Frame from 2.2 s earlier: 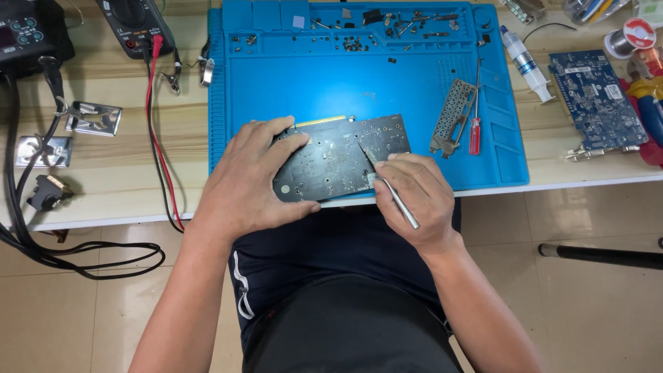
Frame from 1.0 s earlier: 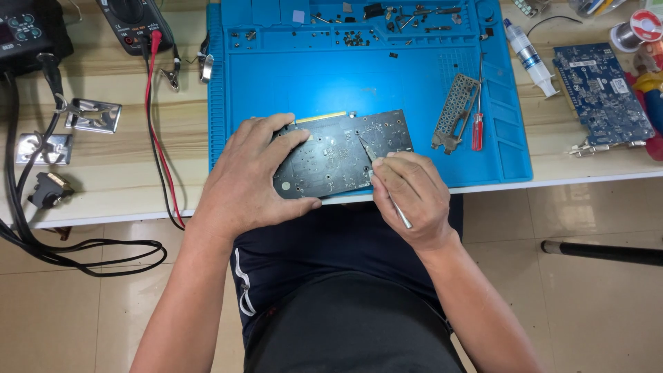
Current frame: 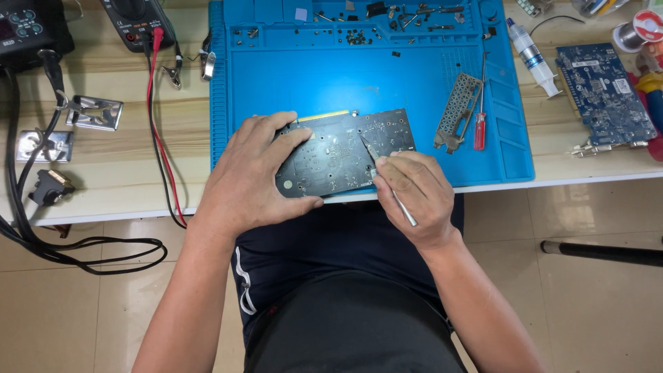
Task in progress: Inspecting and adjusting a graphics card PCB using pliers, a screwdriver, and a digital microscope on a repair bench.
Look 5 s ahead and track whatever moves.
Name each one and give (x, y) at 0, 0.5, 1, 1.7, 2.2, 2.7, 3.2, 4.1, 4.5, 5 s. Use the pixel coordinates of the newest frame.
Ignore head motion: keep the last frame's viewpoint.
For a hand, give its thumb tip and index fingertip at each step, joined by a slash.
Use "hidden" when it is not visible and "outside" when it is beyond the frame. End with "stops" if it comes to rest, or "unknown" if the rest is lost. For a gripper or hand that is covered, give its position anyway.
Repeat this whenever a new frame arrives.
black graphics card PCB: (340, 154) (340, 154) (340, 154) (355, 157) (355, 157) (355, 157) (355, 157) (355, 157) (348, 162) (343, 155)
silver precision knife: (391, 183) (387, 181) (386, 178) (388, 181) (390, 181) (392, 181) (392, 182) (491, 180) (555, 115) (526, 131)
left hand: (319, 206)/(308, 135) (318, 206)/(309, 134) (319, 205)/(308, 136) (334, 140)/(339, 131) (359, 136)/(348, 132) (306, 49)/(310, 58) (268, 9)/(269, 15) (327, 157)/(310, 93) (316, 212)/(298, 110) (310, 203)/(283, 110)
right hand: (377, 172)/(376, 165) (374, 172)/(373, 161) (373, 168)/(373, 158) (374, 173)/(375, 163) (374, 174)/(374, 163) (378, 177)/(380, 164) (377, 177)/(380, 165) (476, 163)/(464, 155) (546, 133)/(537, 112) (511, 128)/(515, 112)

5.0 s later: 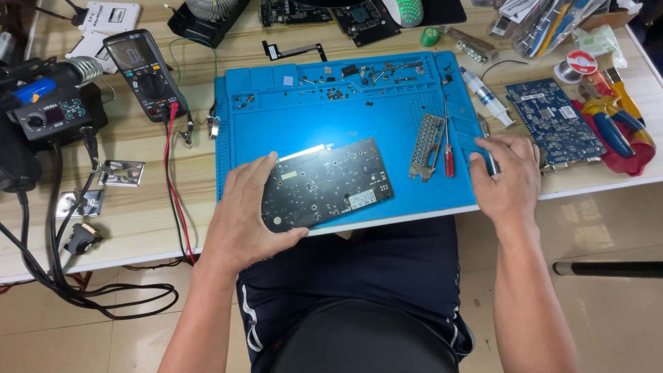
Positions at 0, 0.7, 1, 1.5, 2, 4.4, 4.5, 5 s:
black graphics card PCB: (320, 186) (314, 182) (315, 184) (312, 182) (312, 182) (323, 169) (326, 172) (324, 165)
teal digital microscope with ring light: hidden hidden hidden hidden hidden hidden (358, 62) (337, 52)
left hand: (304, 233)/(274, 156) (303, 228)/(268, 165) (304, 228)/(274, 195) stops
right hand: (476, 154)/(478, 140) (478, 153)/(482, 139) (477, 153)/(481, 139) (478, 153)/(485, 138) (478, 154)/(484, 138) (363, 182)/(362, 165) stops

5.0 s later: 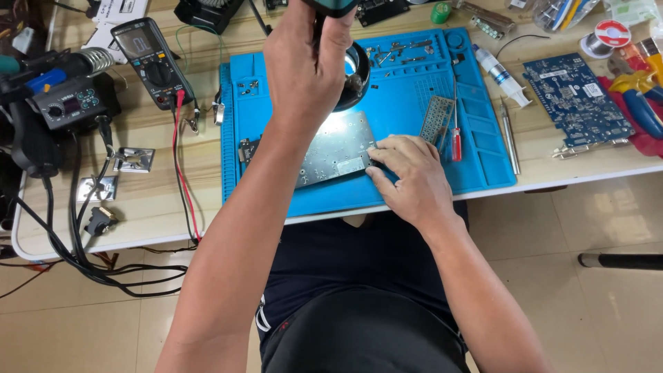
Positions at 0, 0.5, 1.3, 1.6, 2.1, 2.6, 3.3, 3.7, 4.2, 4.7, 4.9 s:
black graphics card PCB: (326, 152) (325, 154) (314, 156) (315, 155) (310, 152) (309, 152) (310, 153) (309, 151) (309, 149) stops
teal digital microscope with ring light: (340, 36) (341, 35) (328, 15) stops
left hand: (345, 21)/(341, 2) (348, 16)/outside (348, 47)/(329, 19) (345, 53)/(315, 11) (304, 188)/(268, 128) (298, 191)/(267, 134) (296, 187)/(269, 136) (296, 185)/(269, 136) (293, 182)/(270, 136) (291, 180)/(270, 135) (287, 180)/(270, 137)
right hand: (371, 170)/(369, 152) (370, 168)/(369, 152) (371, 169)/(369, 152) (369, 168)/(369, 152) (370, 164)/(367, 152) (370, 163)/(367, 152) (370, 162)/(367, 146) (369, 163)/(367, 144) (370, 162)/(368, 139) (365, 161)/(368, 138) (359, 156)/(360, 136)

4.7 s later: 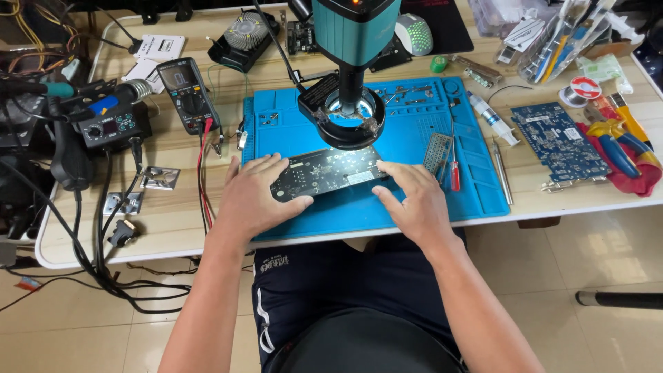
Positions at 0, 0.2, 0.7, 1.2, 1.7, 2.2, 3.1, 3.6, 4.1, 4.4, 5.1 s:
left hand: (307, 201)/(289, 160) (303, 200)/(288, 162) (290, 145)/(284, 132) (341, 87)/(324, 56) (356, 99)/(350, 64) (357, 91)/(349, 69) stops

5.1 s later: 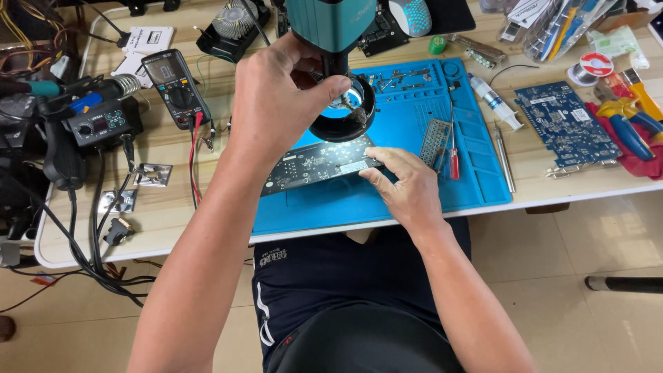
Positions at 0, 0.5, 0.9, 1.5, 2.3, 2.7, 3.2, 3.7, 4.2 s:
black graphics card PCB: (312, 166) (312, 169) (319, 173) (287, 157) (233, 138) (231, 145) stops
left hand: (343, 78)/(335, 56) (312, 117)/(302, 83) (305, 220)/(285, 151) (291, 191)/(257, 155) (257, 175)/(206, 156) (305, 166)/(302, 157) (380, 103)/(376, 105) (376, 116)/(363, 127) (335, 155)/(318, 167)
right hand: (363, 171)/(367, 150) (363, 179)/(367, 155) (364, 185)/(364, 167) (362, 185)/(372, 153) (367, 183)/(372, 172) (368, 183)/(372, 173) (369, 180)/(369, 176) (369, 181)/(368, 177) (494, 162)/(493, 153)

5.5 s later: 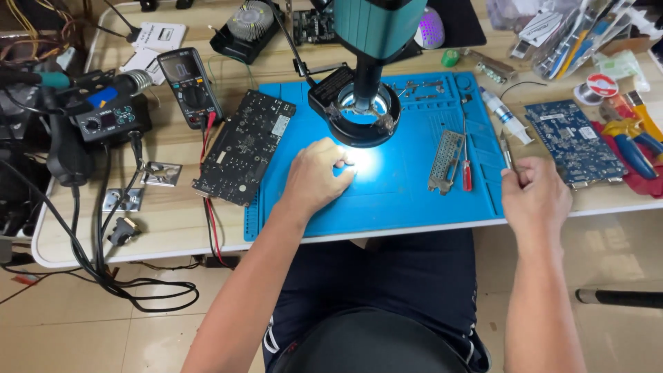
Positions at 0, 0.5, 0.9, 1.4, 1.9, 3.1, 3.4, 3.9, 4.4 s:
silver precision knife: (508, 159) (506, 159) (505, 160) (506, 159) (505, 162) (504, 160) (505, 160) (508, 161) (535, 164)
teal digital microscope with ring light: (371, 57) (371, 57) (371, 57) (371, 57) (365, 53) (364, 57) (365, 57) (370, 47) (369, 44)
left hand: (350, 170)/(345, 169) (356, 160)/(332, 163) (342, 152)/(333, 165) (335, 164)/(335, 156) (387, 90)/(366, 69) (382, 86)/(366, 70) (382, 88)/(367, 69) (313, 3)/(339, 27) outside/(331, 31)
right hand: (509, 168)/(518, 165) (510, 170)/(510, 167) (508, 169)/(508, 168) (509, 171)/(508, 169) (508, 169)/(507, 168) (508, 168)/(508, 167) (508, 168)/(508, 168) (505, 166)/(510, 166) (379, 106)/(443, 9)

